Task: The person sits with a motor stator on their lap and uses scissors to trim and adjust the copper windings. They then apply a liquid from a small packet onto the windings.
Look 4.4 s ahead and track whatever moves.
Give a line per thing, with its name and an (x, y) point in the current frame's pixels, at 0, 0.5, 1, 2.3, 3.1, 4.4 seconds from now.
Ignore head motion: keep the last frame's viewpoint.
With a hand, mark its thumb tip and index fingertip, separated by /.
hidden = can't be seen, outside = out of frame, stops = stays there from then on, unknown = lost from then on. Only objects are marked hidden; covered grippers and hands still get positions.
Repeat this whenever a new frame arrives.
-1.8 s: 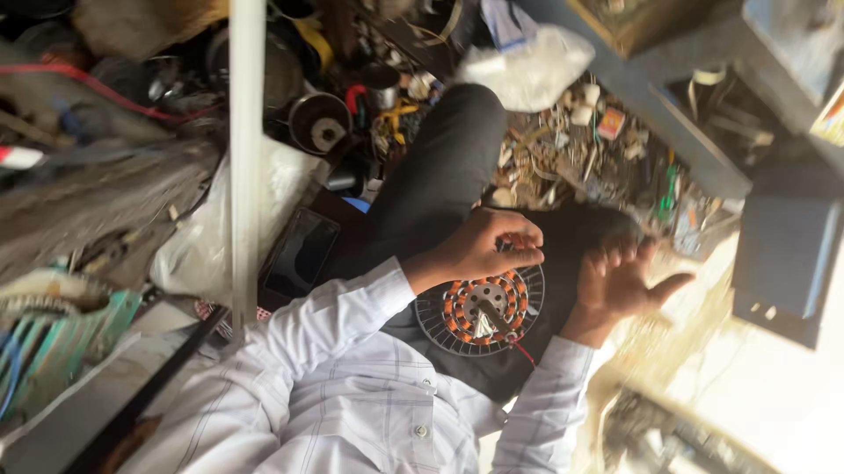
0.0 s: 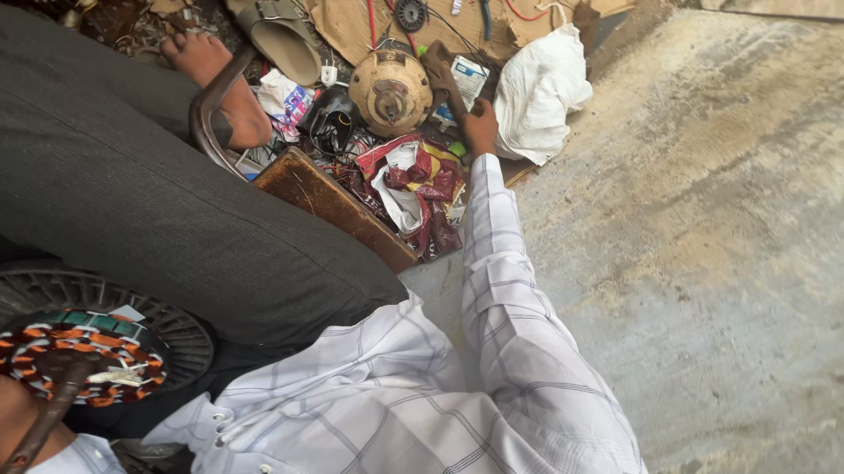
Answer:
blue and white spouted pouch: (464, 82) (469, 73) (465, 71) outside outside outside
right hand: (462, 99)/(472, 81) (463, 70)/(480, 71) (473, 74)/(477, 80) outside (233, 225)/(231, 208) unknown

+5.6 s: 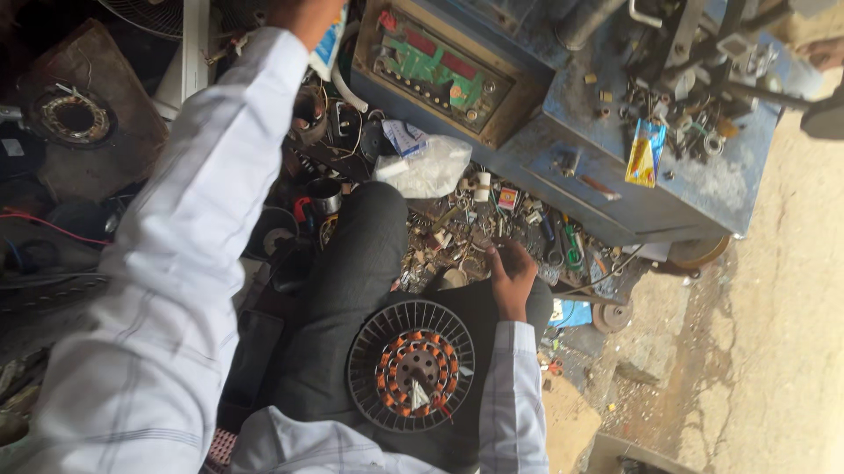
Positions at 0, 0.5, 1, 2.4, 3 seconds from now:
right hand: (490, 247)/(494, 239) (491, 243)/(494, 237) (502, 236)/(509, 230) (485, 225)/(493, 221) (496, 269)/(499, 260)

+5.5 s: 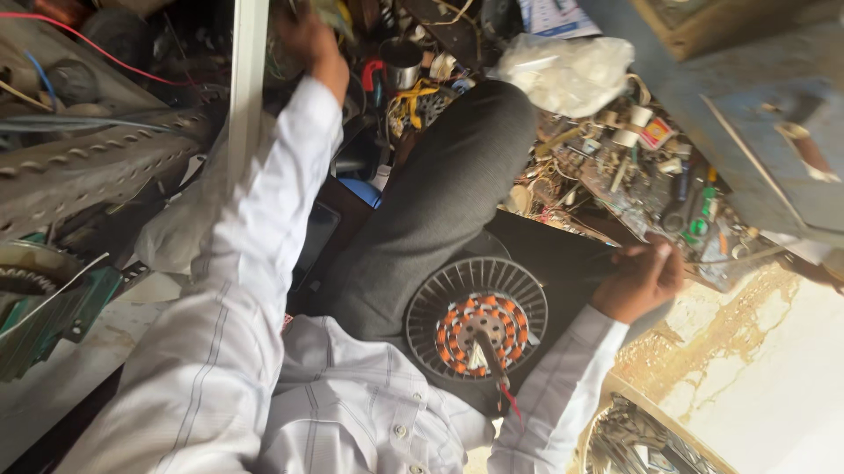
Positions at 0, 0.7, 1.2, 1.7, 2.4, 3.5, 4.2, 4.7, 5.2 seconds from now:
motor stator with copper windings in black round housing: (480, 329) (480, 329) (480, 329) (480, 329) (482, 313) (492, 304) stops
yellowish plastic packet with blue stripe: (330, 16) (467, 249) (597, 425) (595, 388) (551, 368) (557, 353) (571, 342) (563, 335) (574, 342)
left hand: outside (407, 246)/(423, 240) (592, 439)/(591, 458) (515, 371)/(590, 409) (448, 353)/(520, 290) (474, 369)/(509, 281) (474, 367)/(502, 282) (472, 362)/(496, 278) (473, 359)/(499, 276)
right hand: (665, 247)/(670, 233) (811, 463)/outside (593, 421)/(581, 372) (605, 426)/(600, 393) (560, 407)/(573, 372) (565, 383)/(591, 376) (575, 369)/(601, 365) (572, 361)/(599, 357) (581, 370)/(609, 366)

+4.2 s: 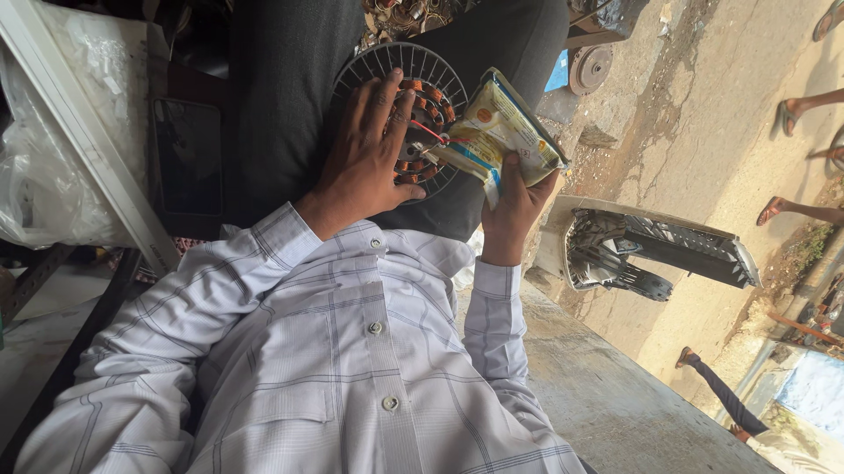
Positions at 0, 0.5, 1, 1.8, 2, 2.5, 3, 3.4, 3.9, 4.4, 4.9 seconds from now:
yellowish plastic packet with blue stripe: (501, 134) (493, 132) (504, 134) (499, 136) (491, 132) (497, 136) (502, 140) (502, 147) (483, 124) (495, 134) (497, 137)
left hand: (423, 198)/(408, 90) (420, 195)/(402, 92) (420, 193)/(404, 88) (401, 195)/(396, 79) (397, 196)/(392, 85) (396, 194)/(388, 81) (395, 192)/(396, 75) (388, 188)/(403, 67) (403, 194)/(397, 73) (414, 183)/(409, 73) (407, 196)/(405, 74)
right hand: (513, 155)/(535, 142) (509, 151)/(531, 135) (519, 155)/(542, 141) (512, 155)/(533, 141) (510, 153)/(533, 137) (512, 154)/(536, 139) (517, 157)/(536, 142) (516, 162)/(535, 147) (497, 145)/(516, 135) (509, 157)/(531, 144) (510, 159)/(534, 145)

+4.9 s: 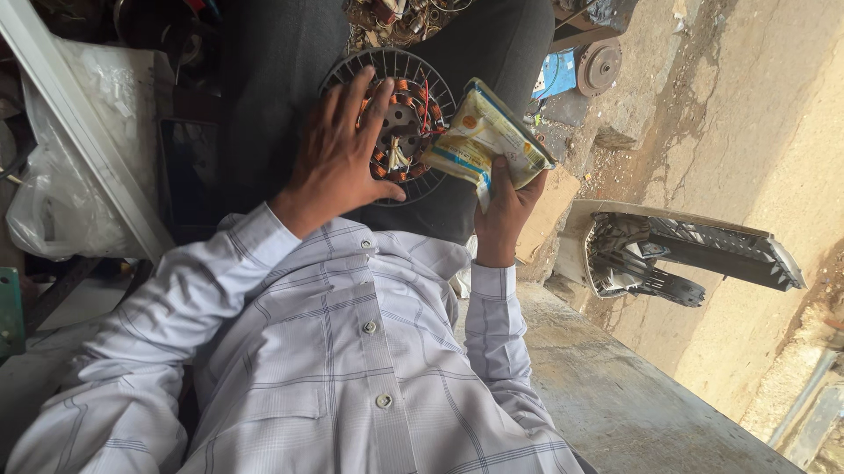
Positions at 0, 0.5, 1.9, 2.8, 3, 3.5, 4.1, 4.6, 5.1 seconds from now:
yellowish plastic packet with blue stripe: (488, 138) (489, 133) (492, 124) (491, 114) (488, 117) (495, 96) (495, 96) (488, 80) (483, 81)
left hand: (399, 200)/(387, 80) (397, 191)/(392, 77) (363, 179)/(414, 76) (383, 188)/(403, 75) (366, 183)/(414, 68) (401, 188)/(378, 81) (368, 178)/(401, 51) (390, 194)/(365, 71) (369, 189)/(374, 60)
right hand: (502, 160)/(527, 144) (505, 152)/(526, 139) (506, 142)/(526, 131) (507, 132)/(527, 123) (504, 133)/(526, 124) (508, 113)/(530, 103) (506, 113)/(527, 102) (502, 96)/(523, 83) (494, 94)/(516, 80)

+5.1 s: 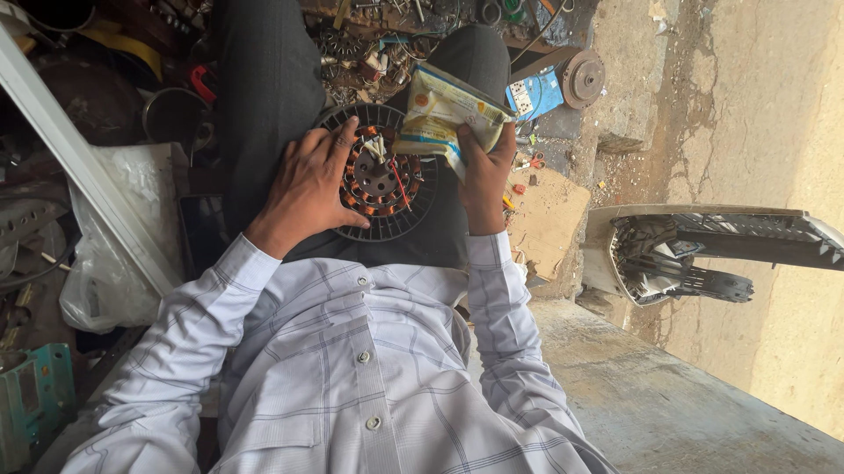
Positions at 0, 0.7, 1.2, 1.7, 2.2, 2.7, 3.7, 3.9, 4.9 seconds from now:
yellowish plastic packet with blue stripe: (452, 116) (452, 104) (451, 108) (455, 113) (477, 143) (478, 147) (480, 151) (473, 155) (476, 160)
left hand: (364, 230)/(349, 117) (364, 230)/(347, 119) (373, 232)/(341, 128) (360, 230)/(356, 119) (370, 235)/(350, 127) (370, 240)/(337, 137) (341, 153)/(330, 112) (336, 166)/(324, 120) (348, 144)/(339, 144)
right hand: (464, 125)/(482, 110) (465, 114)/(484, 98) (461, 117)/(480, 102) (469, 124)/(488, 109) (486, 153)/(504, 136) (488, 156)/(505, 138) (487, 163)/(509, 145) (484, 165)/(503, 149) (487, 175)/(508, 157)

